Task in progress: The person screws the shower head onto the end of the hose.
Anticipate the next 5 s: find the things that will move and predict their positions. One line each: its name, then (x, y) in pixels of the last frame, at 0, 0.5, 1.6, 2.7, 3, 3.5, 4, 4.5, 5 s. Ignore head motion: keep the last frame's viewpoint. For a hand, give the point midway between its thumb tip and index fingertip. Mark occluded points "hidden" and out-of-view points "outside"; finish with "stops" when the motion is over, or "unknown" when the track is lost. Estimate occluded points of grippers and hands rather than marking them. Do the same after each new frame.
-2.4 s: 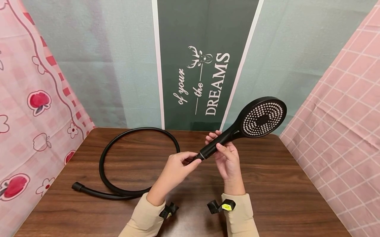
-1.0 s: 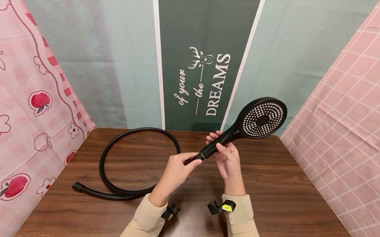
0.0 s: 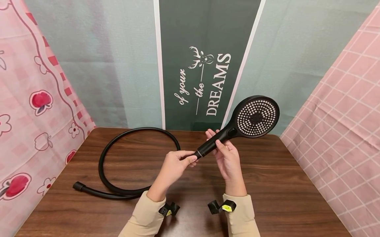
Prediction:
black handheld shower head: (237, 127) (237, 128) (226, 133) (219, 138) (216, 143) (214, 149) (211, 152) (211, 153) hidden
black shower hose: (101, 163) (100, 163) (93, 165) (92, 162) (92, 162) (92, 161) (91, 162) (92, 162) hidden
left hand: (201, 157) (199, 157) (189, 161) (190, 160) (189, 163) (187, 168) (186, 170) (187, 172) unknown
right hand: (221, 135) (244, 141) (265, 129) (250, 136) (245, 141) (241, 148) (238, 153) (238, 155) unknown

